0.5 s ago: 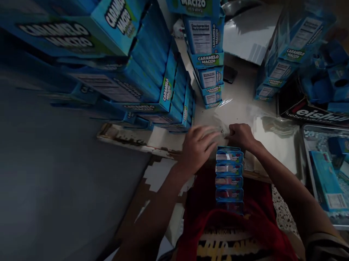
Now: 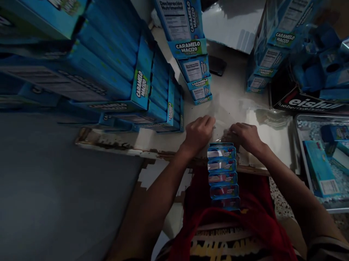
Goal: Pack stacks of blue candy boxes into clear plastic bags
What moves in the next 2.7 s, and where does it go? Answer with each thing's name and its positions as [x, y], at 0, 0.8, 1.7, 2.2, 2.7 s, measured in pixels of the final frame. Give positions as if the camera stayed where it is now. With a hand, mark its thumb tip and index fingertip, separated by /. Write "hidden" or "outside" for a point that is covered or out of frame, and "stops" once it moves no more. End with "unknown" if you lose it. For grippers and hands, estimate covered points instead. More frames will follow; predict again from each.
blue candy box pack: [224, 176] [224, 176] [225, 179] [230, 176] [231, 155]
clear plastic bag: [224, 122] [219, 127] [216, 133] [229, 166] [231, 152]
left hand: [208, 123]/[210, 126] [200, 148]/[205, 152] [211, 176]/[212, 176] [217, 201]/[216, 185] [219, 184]/[220, 171]
right hand: [230, 133]/[232, 133] [237, 145]/[234, 149] [242, 175]/[238, 180] [249, 209]/[245, 195] [244, 184]/[237, 173]

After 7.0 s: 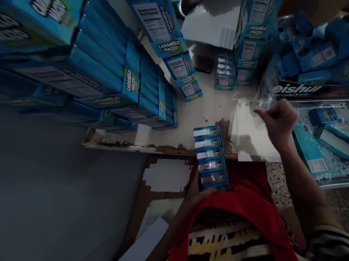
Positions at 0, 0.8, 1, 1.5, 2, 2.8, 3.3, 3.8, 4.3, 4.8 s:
blue candy box pack: [210, 157] [209, 156] [209, 156] [209, 156] [209, 156] [211, 157] [213, 160] [222, 164] [223, 141] [222, 137]
clear plastic bag: [267, 91] [209, 117] [208, 117] [199, 112] [199, 110] [200, 109] [205, 127] [222, 152] [223, 139] [222, 136]
left hand: [215, 186]/[210, 162] [201, 121]/[200, 127] [197, 127]/[198, 130] [187, 134]/[192, 134] [186, 133]/[188, 139] [188, 140]/[187, 142] [203, 169]/[204, 172] unknown
right hand: [255, 109]/[265, 118] [208, 126]/[214, 124] [216, 127]/[219, 128] [221, 128]/[219, 131] [221, 130]/[218, 135] [223, 137]/[218, 137] [229, 160]/[232, 168] [242, 193]/[244, 192] [230, 170]/[234, 150] [235, 165]/[238, 153]

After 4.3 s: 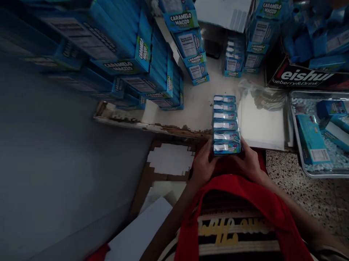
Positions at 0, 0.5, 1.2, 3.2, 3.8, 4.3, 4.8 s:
blue candy box pack: [226, 125] [225, 120] [228, 118] [231, 119] [228, 119] [227, 119] [224, 89]
clear plastic bag: [226, 123] [225, 120] [228, 120] [231, 120] [228, 119] [227, 120] [225, 87]
left hand: [221, 156]/[214, 139] [217, 150]/[204, 136] [213, 145]/[218, 142] [220, 156]/[212, 143] [221, 146]/[219, 137] [214, 148]/[200, 121] [216, 108]/[215, 102]
right hand: [231, 153]/[236, 133] [236, 148]/[240, 136] [253, 137]/[251, 139] [258, 129]/[257, 124] [241, 143]/[237, 137] [244, 145]/[246, 123] [226, 117]/[239, 87]

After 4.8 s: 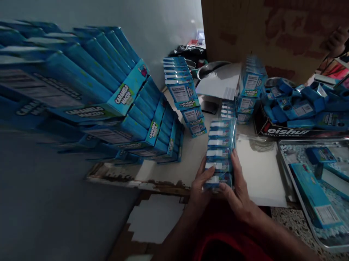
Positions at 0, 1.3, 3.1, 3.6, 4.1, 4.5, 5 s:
blue candy box pack: [220, 154] [229, 101] stops
blue candy box pack: [181, 84] [181, 84] [208, 184] [214, 191] [215, 206] stops
clear plastic bag: [220, 152] [229, 100] stops
clear plastic bag: hidden hidden [265, 186] [239, 131] [217, 152] [215, 146] [212, 149]
flat white cardboard sheet: [218, 84] [212, 83] [209, 86] stops
left hand: [213, 172]/[212, 162] [218, 95]/[217, 95] [220, 217]/[189, 195] [206, 214]/[202, 191] [190, 208]/[196, 200] [209, 156]/[209, 156] [200, 169]/[200, 175]
right hand: [222, 187]/[232, 156] [251, 176]/[248, 173] [272, 181]/[274, 187] [242, 144]/[240, 145] [215, 165]/[218, 164] [216, 155]/[216, 158] [227, 166]/[228, 168]

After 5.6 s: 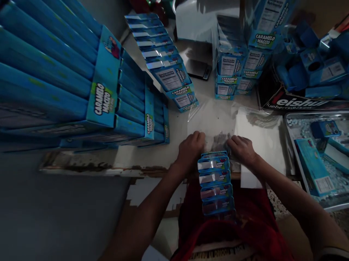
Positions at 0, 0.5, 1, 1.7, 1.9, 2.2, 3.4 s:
blue candy box pack: [216, 184] [216, 184] [216, 184] [217, 186] [217, 185] [222, 194] [212, 188]
clear plastic bag: [213, 127] [208, 131] [209, 133] [203, 127] [203, 137] [212, 157] [211, 183]
left hand: [200, 141]/[201, 141] [199, 153]/[197, 157] [193, 157]/[196, 163] [192, 162]/[191, 167] [199, 177]/[200, 181] [209, 200]/[205, 212] [218, 223]/[206, 198]
right hand: [230, 144]/[228, 146] [227, 148]/[229, 154] [234, 156]/[233, 161] [229, 165]/[225, 168] [230, 177]/[228, 179] [243, 205]/[242, 209] [235, 223]/[232, 199]

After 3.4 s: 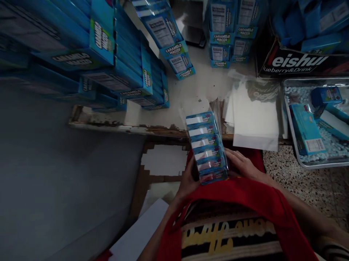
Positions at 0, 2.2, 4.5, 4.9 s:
blue candy box pack: [207, 147] outside outside outside
blue candy box pack: [161, 28] [161, 28] hidden [217, 131]
clear plastic bag: [204, 139] outside outside outside
left hand: [210, 170]/[201, 154] outside unknown
right hand: [224, 171]/[221, 149] outside unknown

